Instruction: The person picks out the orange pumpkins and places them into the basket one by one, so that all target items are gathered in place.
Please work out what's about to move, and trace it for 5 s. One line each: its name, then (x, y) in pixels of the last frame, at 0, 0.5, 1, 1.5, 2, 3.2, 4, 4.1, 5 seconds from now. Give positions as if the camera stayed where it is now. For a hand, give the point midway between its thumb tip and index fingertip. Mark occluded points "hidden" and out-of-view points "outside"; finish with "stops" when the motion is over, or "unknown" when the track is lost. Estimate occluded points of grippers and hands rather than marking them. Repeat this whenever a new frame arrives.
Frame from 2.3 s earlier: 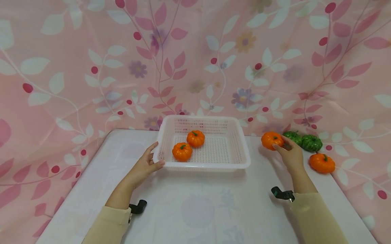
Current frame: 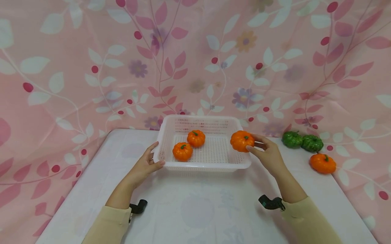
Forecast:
small orange pumpkin: (243, 141) (232, 141) (222, 143) (215, 145) (213, 151) (210, 153) stops
right hand: (248, 140) (238, 140) (226, 141) (217, 143) (213, 147) (213, 149) (213, 148) (214, 147) (223, 140)

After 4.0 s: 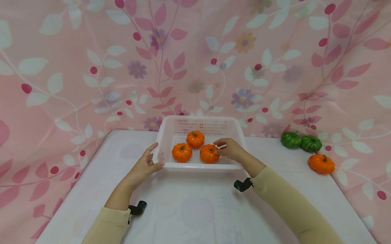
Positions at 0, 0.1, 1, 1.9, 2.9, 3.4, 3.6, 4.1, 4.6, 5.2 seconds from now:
right hand: (213, 149) (213, 148) (222, 141) (250, 141) (291, 143) (305, 148) (309, 150) (320, 156) (329, 161) (331, 164)

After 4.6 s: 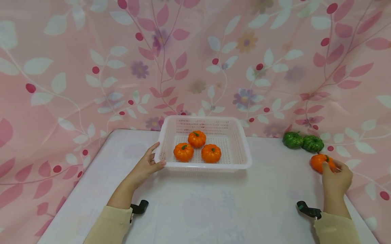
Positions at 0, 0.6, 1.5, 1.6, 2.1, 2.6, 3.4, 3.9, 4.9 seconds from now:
small orange pumpkin: (323, 163) (323, 164) (318, 163) (317, 163) (312, 163) (309, 159) (301, 152) (292, 146) (268, 137)
right hand: (331, 162) (333, 164) (326, 163) (324, 163) (320, 163) (316, 160) (309, 152) (300, 146) (277, 136)

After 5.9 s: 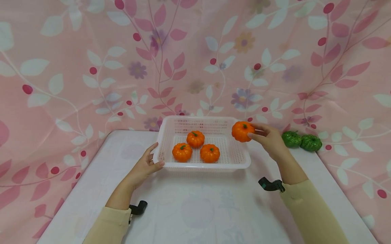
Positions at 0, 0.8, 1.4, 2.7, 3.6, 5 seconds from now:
small orange pumpkin: (243, 131) (228, 130) (222, 131) (214, 138) stops
right hand: (249, 129) (231, 126) (224, 127) (215, 133) (215, 135) (228, 125)

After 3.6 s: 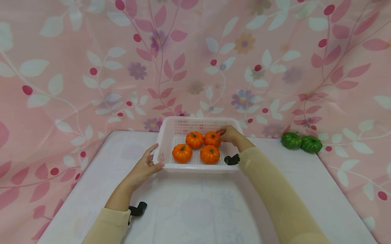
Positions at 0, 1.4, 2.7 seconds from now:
right hand: (216, 136) (228, 126) (246, 137)

